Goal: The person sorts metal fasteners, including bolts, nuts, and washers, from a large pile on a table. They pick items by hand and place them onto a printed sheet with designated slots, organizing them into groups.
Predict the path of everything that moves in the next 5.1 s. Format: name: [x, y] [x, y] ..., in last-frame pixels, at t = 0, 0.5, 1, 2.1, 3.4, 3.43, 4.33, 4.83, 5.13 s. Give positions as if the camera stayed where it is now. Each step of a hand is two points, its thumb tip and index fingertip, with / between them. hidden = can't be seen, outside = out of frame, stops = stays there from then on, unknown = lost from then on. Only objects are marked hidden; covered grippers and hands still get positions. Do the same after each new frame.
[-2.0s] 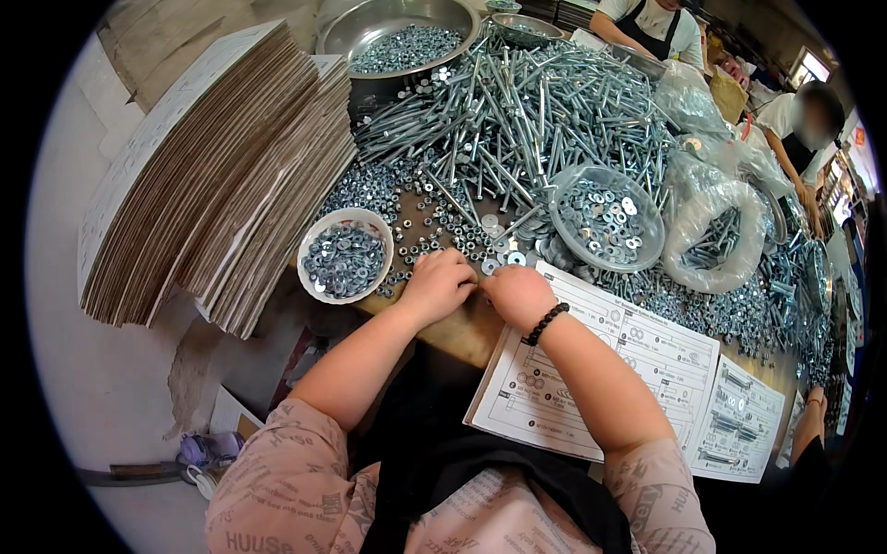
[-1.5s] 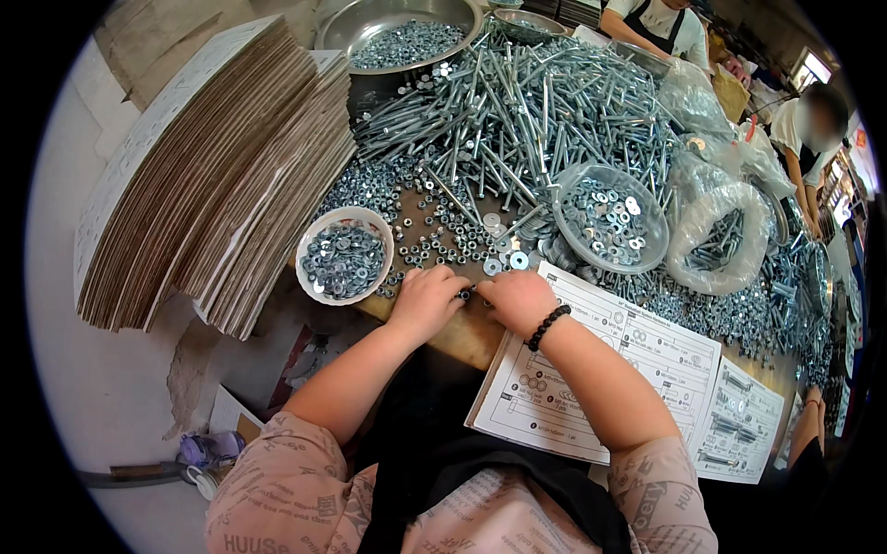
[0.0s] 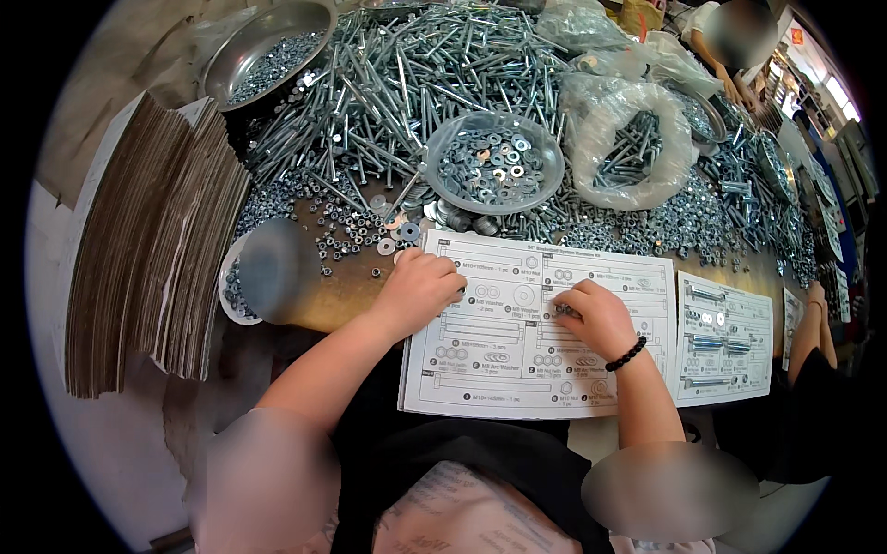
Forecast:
large flat steel washer: hidden hidden hidden hidden hidden hidden hidden [519, 170] [547, 208]
left hand: [456, 299]/[460, 285] [454, 302]/[457, 281] [457, 273]/[457, 255] [419, 189]/[419, 181] [264, 249]/[267, 240] [263, 249]/[267, 240] [502, 289]/[502, 287] [479, 289]/[489, 282] [498, 290]/[500, 286]
right hand: [562, 319]/[560, 306] [567, 318]/[565, 303] [521, 177]/[520, 173] [478, 168]/[481, 164] [510, 157]/[503, 145] [510, 157]/[504, 146] [517, 173]/[508, 172] [524, 172]/[516, 166] [552, 211]/[549, 202]

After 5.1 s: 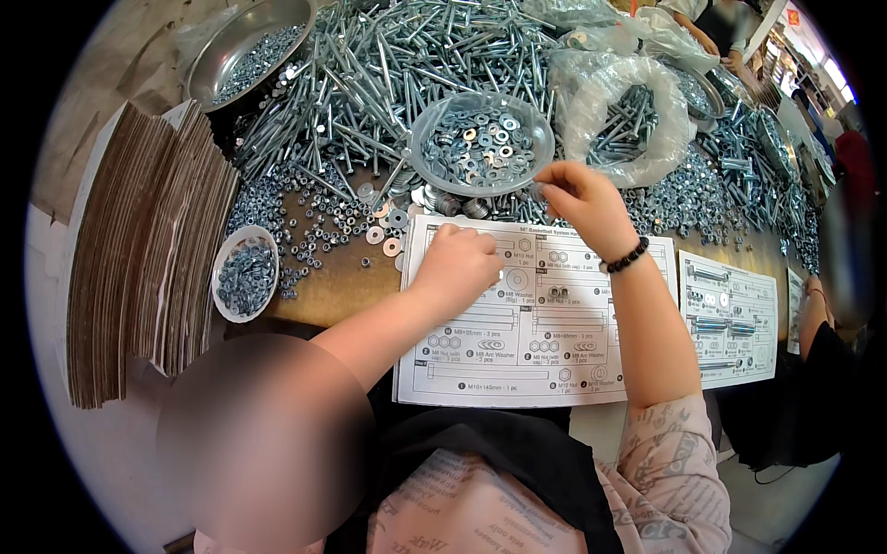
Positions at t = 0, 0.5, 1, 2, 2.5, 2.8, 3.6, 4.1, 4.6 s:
pair of small shiny washers: [499, 276] [494, 276] [488, 277] [480, 276] stops
large flat steel washer: [536, 188] [594, 363] [599, 375] stops
left hand: [491, 275]/[493, 271] [481, 287]/[485, 279] [467, 294]/[473, 282] [462, 291]/[482, 283] [448, 284]/[470, 274] [427, 283]/[445, 273] [556, 210]/[558, 207] [562, 219]/[567, 215] [606, 307]/[607, 298]
right hand: [542, 192]/[539, 181] [602, 361]/[601, 353] [622, 380]/[611, 374] [599, 312]/[584, 301] [556, 133]/[552, 122] [596, 185]/[594, 183] [603, 209]/[597, 209] [589, 207]/[594, 206] [596, 215]/[593, 209]

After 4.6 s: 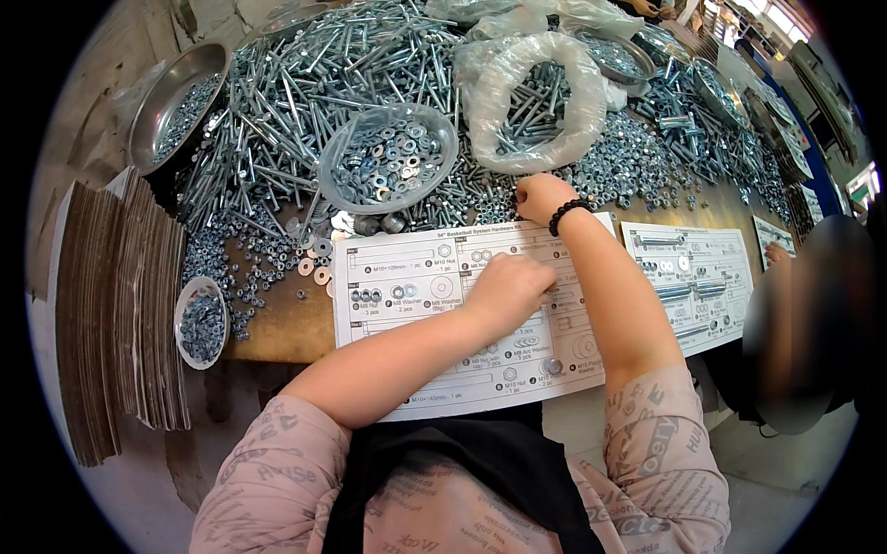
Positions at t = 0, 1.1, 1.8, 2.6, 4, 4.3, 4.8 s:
pair of long steel bolts: hidden hidden hidden hidden hidden [300, 167] [318, 175]
long steel bolt: hidden hidden hidden hidden [321, 161] [322, 159] [398, 111]
left hand: [545, 298]/[544, 288] [525, 314]/[525, 294] [476, 327]/[471, 315] [429, 328]/[425, 323] [306, 163]/[313, 153] [290, 153]/[288, 155] [322, 188]/[325, 181]
right hand: [525, 205]/[522, 199] [588, 305]/[590, 290] [541, 289]/[541, 278] [587, 297]/[585, 287] [334, 167]/[336, 162] [329, 161]/[330, 159] [419, 83]/[410, 85]

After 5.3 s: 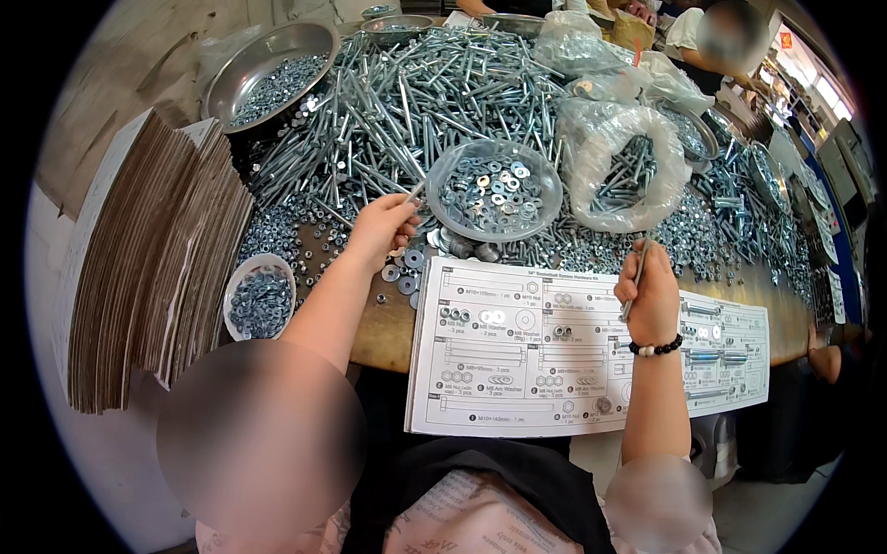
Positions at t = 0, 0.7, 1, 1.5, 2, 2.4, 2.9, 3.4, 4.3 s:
pair of long steel bolts: [407, 202] [395, 274] [393, 286] [476, 369] [479, 367] [490, 356] stops
long steel bolt: [636, 277] hidden hidden hidden [487, 350] stops
left hand: [413, 207]/[418, 206] [387, 304]/[390, 296] [387, 316]/[391, 306] [439, 374]/[456, 365] [460, 370]/[463, 349] [471, 366]/[474, 345] [418, 242]/[414, 233] [406, 205]/[401, 199] [424, 125]/[423, 129]
right hand: [644, 248]/[629, 245] [516, 339]/[504, 325] [516, 339]/[501, 324] [541, 335]/[530, 307] [515, 365]/[511, 344] [516, 368]/[519, 347] [531, 279]/[533, 262] [556, 144]/[549, 136] [558, 131]/[558, 133]

